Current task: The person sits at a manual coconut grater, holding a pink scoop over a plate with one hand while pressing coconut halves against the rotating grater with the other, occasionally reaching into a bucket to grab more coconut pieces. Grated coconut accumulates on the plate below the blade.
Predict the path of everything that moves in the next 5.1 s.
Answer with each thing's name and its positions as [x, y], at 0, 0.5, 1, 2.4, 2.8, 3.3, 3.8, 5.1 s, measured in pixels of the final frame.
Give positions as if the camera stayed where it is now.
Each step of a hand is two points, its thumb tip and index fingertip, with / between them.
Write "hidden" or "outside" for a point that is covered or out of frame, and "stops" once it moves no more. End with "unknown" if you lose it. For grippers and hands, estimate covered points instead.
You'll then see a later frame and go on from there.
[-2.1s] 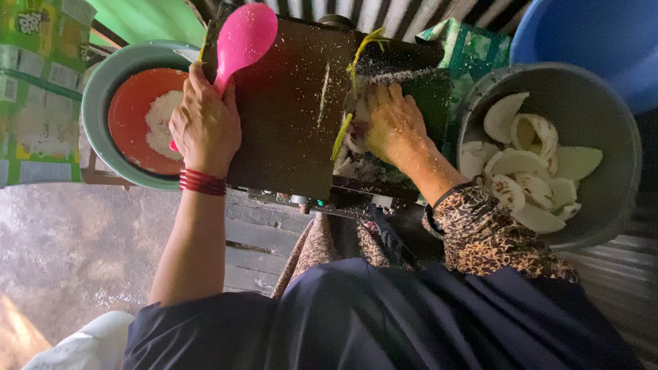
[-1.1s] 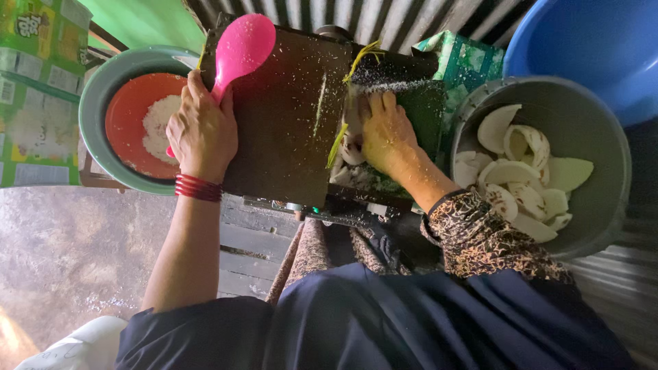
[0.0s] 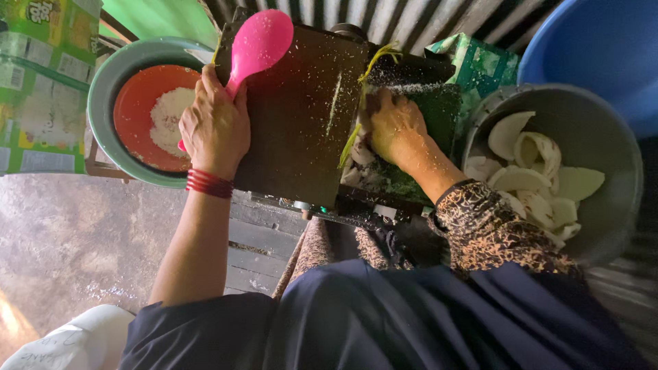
white coconut chunk: [368, 115] [370, 115] [370, 116] [369, 113] [379, 111] [373, 123] [367, 125] [366, 130]
right hand: [376, 131]/[377, 111] [387, 131]/[383, 115] [374, 136]/[381, 119] [364, 120]/[378, 111] [392, 137]/[388, 123] [379, 133]/[392, 121] [376, 140]/[374, 115] [370, 137]/[371, 129]

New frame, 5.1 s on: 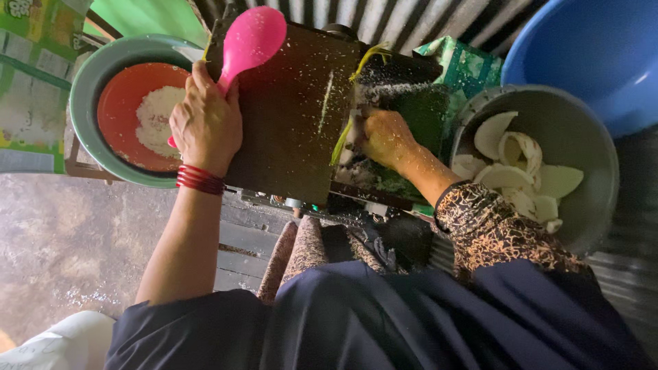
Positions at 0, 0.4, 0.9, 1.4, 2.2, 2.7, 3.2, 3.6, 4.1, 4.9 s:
pink plastic scoop: [248, 47] [250, 49] [246, 47] [250, 50] [249, 48] [250, 48] [239, 46] [233, 46] [245, 45] [247, 48]
curled coconut piece: [521, 153] [521, 153] [521, 153] [521, 153] [521, 153] [521, 153] [521, 153] [517, 151] [379, 109] [360, 119]
right hand: [360, 136]/[362, 129] [356, 144]/[358, 129] [373, 141]/[371, 133] [359, 139]/[366, 134] [370, 137]/[371, 135] [359, 143]/[359, 138] [458, 102]/[448, 103] [506, 143]/[510, 126] [401, 101]/[391, 84] [379, 123]/[371, 88]

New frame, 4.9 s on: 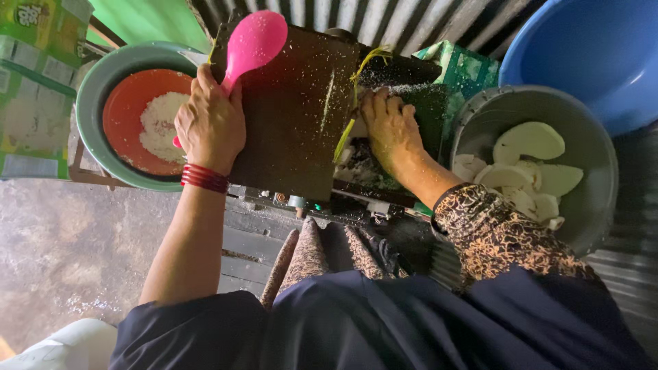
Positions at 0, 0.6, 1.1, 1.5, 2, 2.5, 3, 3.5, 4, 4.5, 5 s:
curled coconut piece: [361, 120] [367, 114] [362, 124] [361, 126] [359, 132] [364, 121] [365, 132] [361, 134] [355, 135] stops
right hand: [379, 125]/[371, 90] [382, 131]/[383, 103] [366, 147]/[370, 115] [378, 143]/[381, 128] [354, 146]/[365, 129] [367, 114]/[364, 99] [391, 142]/[381, 127] [380, 148]/[373, 128] [369, 144]/[365, 126] [376, 138]/[375, 128] [368, 138]/[366, 120]

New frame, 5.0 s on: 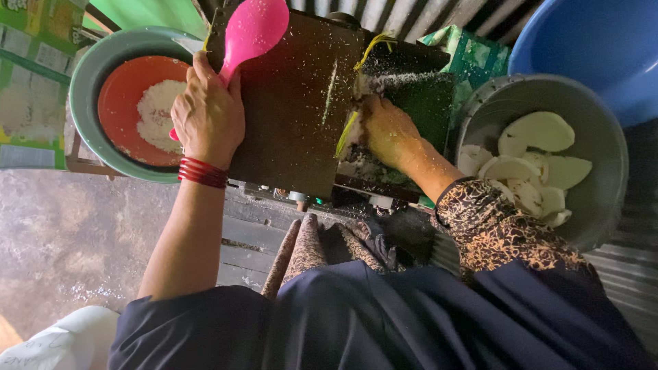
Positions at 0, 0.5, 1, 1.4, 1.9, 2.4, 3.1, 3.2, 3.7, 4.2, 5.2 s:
pink plastic scoop: [251, 36] [249, 33] [249, 32] [252, 34] [238, 31] [221, 34] [244, 32] stops
large coconut wedge: [540, 132] [540, 132] [540, 132] [540, 132] [540, 132] [526, 133] [368, 109] [365, 116] [359, 122] [364, 113] [364, 122]
left hand: [237, 73]/[197, 52] [236, 70]/[199, 53] [236, 68]/[200, 52] [236, 70]/[199, 53] [225, 69]/[198, 54] [214, 72]/[188, 63] [230, 66]/[199, 53] stops
right hand: [371, 129]/[369, 110] [362, 132]/[361, 107] [373, 129]/[376, 124] [362, 137]/[371, 131] [356, 119]/[357, 117] [536, 132]/[557, 122] [390, 114]/[383, 84] [390, 124]/[383, 90] [375, 124]/[373, 97] [390, 127]/[391, 117] [375, 144]/[383, 115]

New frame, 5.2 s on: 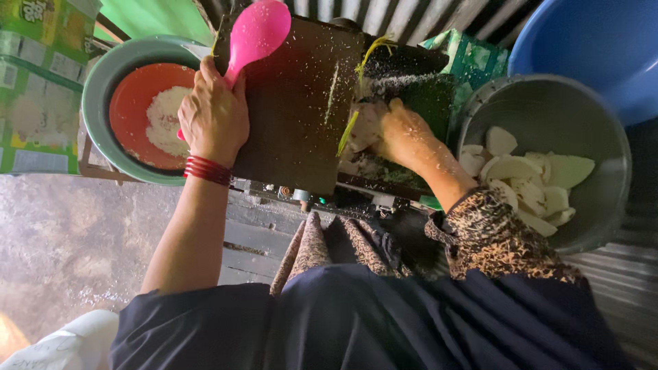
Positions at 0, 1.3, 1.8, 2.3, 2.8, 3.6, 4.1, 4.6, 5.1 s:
pink plastic scoop: [254, 39] [253, 40] [252, 42] [258, 43] [256, 40] [258, 41] [237, 39] [235, 38] [251, 38]
large coconut wedge: [366, 124] [358, 138] [364, 135] [359, 142] [360, 136] [359, 139] hidden hidden hidden
small coconut piece: [501, 142] [501, 142] [501, 142] [501, 142] [501, 142] [501, 142] [501, 142] [498, 138] [389, 132]
left hand: [241, 73]/[206, 58] [240, 76]/[206, 59] [240, 76]/[202, 58] [244, 80]/[208, 64] [243, 74]/[208, 60] [244, 79]/[208, 61] [224, 76]/[203, 68] [227, 74]/[202, 64] [238, 70]/[209, 61]
right hand: [377, 146]/[385, 118] [365, 150]/[371, 134] [384, 145]/[384, 127] [370, 148]/[373, 135] [370, 145]/[374, 128] [363, 141]/[365, 137] [408, 107]/[409, 107] [496, 143]/[509, 128] [408, 123]/[392, 125]

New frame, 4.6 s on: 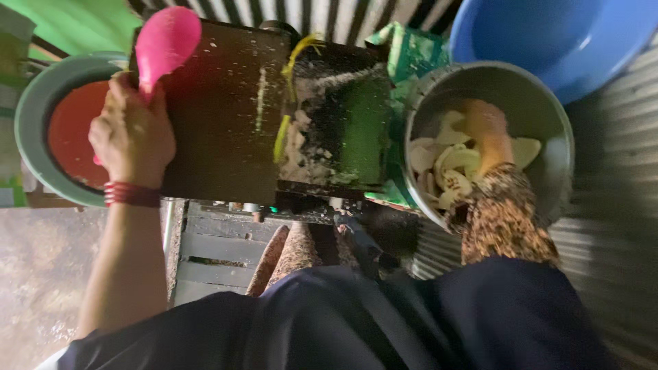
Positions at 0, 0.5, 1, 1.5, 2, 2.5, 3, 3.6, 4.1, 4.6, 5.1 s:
pink plastic scoop: [163, 48] [181, 47] [186, 48] [186, 47] [184, 46] [184, 47] [186, 49] [184, 46] [188, 49] [190, 49] [184, 48]
small coconut piece: [452, 125] [337, 131] [316, 136] [334, 140] [311, 146] [310, 138] stops
left hand: [160, 87]/[131, 79] [172, 82]/[139, 75] stops
right hand: [452, 130]/[462, 115] [356, 120]/[341, 123] [340, 147]/[321, 135] [339, 159]/[325, 131] [315, 161]/[303, 145] [329, 150]/[317, 139] [322, 145]/[315, 138] [323, 142]/[327, 124] [333, 143]/[329, 135] [317, 151]/[315, 132] [314, 143]/[317, 138]

